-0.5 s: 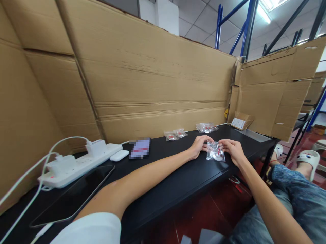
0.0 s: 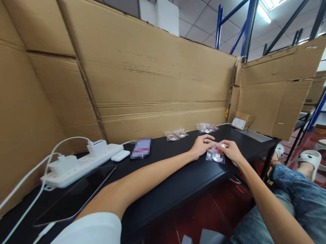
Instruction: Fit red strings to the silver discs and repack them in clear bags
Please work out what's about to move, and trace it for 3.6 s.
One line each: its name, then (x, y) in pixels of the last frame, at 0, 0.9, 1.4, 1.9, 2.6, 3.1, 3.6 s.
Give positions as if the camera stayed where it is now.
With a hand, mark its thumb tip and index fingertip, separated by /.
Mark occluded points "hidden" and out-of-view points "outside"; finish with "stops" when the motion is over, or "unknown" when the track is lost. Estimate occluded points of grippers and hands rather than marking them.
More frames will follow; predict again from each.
clear bag with silver disc and red string: (215, 154) (213, 152) (197, 129) stops
left hand: (217, 144)/(215, 141) (212, 142)/(210, 148) (196, 123)/(196, 127) unknown

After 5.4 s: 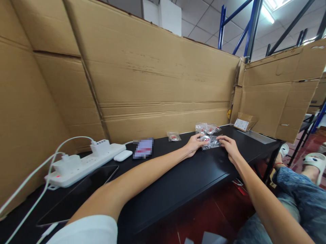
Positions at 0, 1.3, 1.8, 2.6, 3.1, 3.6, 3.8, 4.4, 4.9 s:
small clear plastic bag: (209, 142) (196, 140) (191, 141) stops
silver disc with holes: (206, 139) (216, 144) (214, 149) (219, 146) (211, 150) (210, 149) (209, 148) (215, 146) (215, 146)
left hand: (211, 142)/(207, 137) (190, 135)/(191, 132) (222, 155)/(220, 144) (217, 154)/(215, 152) (208, 150)/(210, 151) (207, 149)/(209, 148) (207, 148)/(209, 146) (205, 146)/(208, 145) (212, 150)/(217, 151)
right hand: (219, 139)/(216, 139) (218, 140)/(219, 143) (213, 144)/(217, 146) (223, 145)/(222, 145) (214, 151)/(211, 152) (211, 151)/(209, 151) (212, 149)/(211, 151) (223, 143)/(218, 144) (215, 147)/(215, 147)

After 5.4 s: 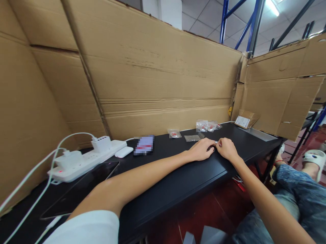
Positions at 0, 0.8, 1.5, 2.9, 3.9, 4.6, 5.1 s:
silver disc with holes: (216, 144) (215, 143) (202, 140) (213, 140) stops
left hand: (213, 148)/(218, 149) (216, 148)/(217, 147) (203, 139)/(202, 139) (213, 138)/(215, 141) (217, 140)/(217, 142) (214, 141)/(212, 141) (212, 139)/(212, 141)
right hand: (217, 143)/(218, 146) (218, 139)/(219, 143) (215, 149)/(214, 151) (216, 141)/(213, 142) (218, 141)/(215, 142) (215, 142)/(211, 142) (211, 145)/(210, 137)

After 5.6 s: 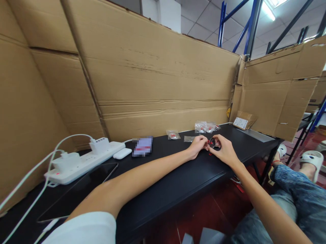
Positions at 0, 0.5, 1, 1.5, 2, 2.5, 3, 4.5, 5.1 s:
silver disc with holes: (213, 142) (215, 144) (215, 142) (205, 137) (209, 140) (213, 141) (213, 142) (214, 141) (212, 144)
red string: (210, 154) (210, 154) (210, 154) (211, 152) (214, 148) (218, 142) (214, 143) (214, 142) (218, 141)
left hand: (208, 140)/(208, 141) (207, 141)/(207, 144) (207, 143)/(209, 143) (203, 137)/(205, 139) (208, 138)/(209, 141) (213, 140)/(215, 143) (215, 140)/(216, 144) (211, 141)/(212, 144) (211, 142)/(212, 143)
right hand: (209, 147)/(212, 140) (216, 142)/(216, 139) (217, 144)/(219, 144) (211, 151)/(210, 151) (215, 142)/(216, 143) (215, 143)/(214, 142) (217, 142)/(215, 144) (213, 144)/(214, 137) (213, 144)/(216, 143)

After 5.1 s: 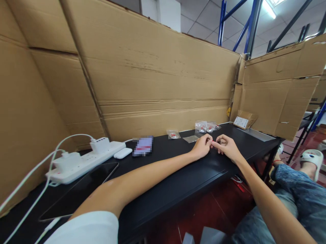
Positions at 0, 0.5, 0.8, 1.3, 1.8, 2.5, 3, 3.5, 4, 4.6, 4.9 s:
silver disc with holes: (212, 143) (221, 140) (220, 140) (212, 142) (213, 140) (215, 142) (214, 141) stops
silver disc: hidden hidden (206, 145) (210, 142) (211, 140) (213, 142) stops
right hand: (213, 144)/(216, 142) (220, 138)/(223, 139) (220, 137)/(219, 139) (213, 144)/(212, 140) (214, 143)/(213, 139) (217, 141)/(215, 138) (216, 143)/(215, 140) (214, 145)/(213, 143) (214, 146)/(214, 144) (215, 144)/(214, 144) (214, 149)/(212, 145)

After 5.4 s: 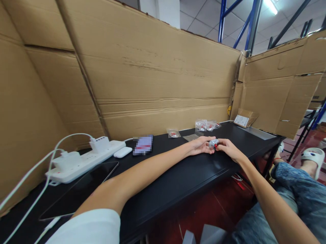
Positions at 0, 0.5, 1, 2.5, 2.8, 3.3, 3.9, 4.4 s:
small clear plastic bag: (191, 137) (191, 137) (195, 136) (211, 142) (212, 144) (213, 145) (213, 146) (214, 138)
red string: (215, 146) (215, 143) (217, 141) (219, 142) (218, 141) (215, 145) (212, 143) (210, 142)
left hand: (216, 138)/(217, 145) (214, 134)/(217, 144) (198, 131)/(196, 133) (215, 142)/(214, 136) (217, 142)/(215, 137) (219, 144)/(217, 139) (219, 146)/(220, 139) (216, 138)/(213, 136)
right hand: (216, 148)/(214, 148) (215, 142)/(217, 147) (216, 140)/(219, 146) (220, 142)/(221, 145) (218, 141)/(219, 143) (216, 144)/(216, 145) (216, 146)/(214, 148) (222, 137)/(224, 136)

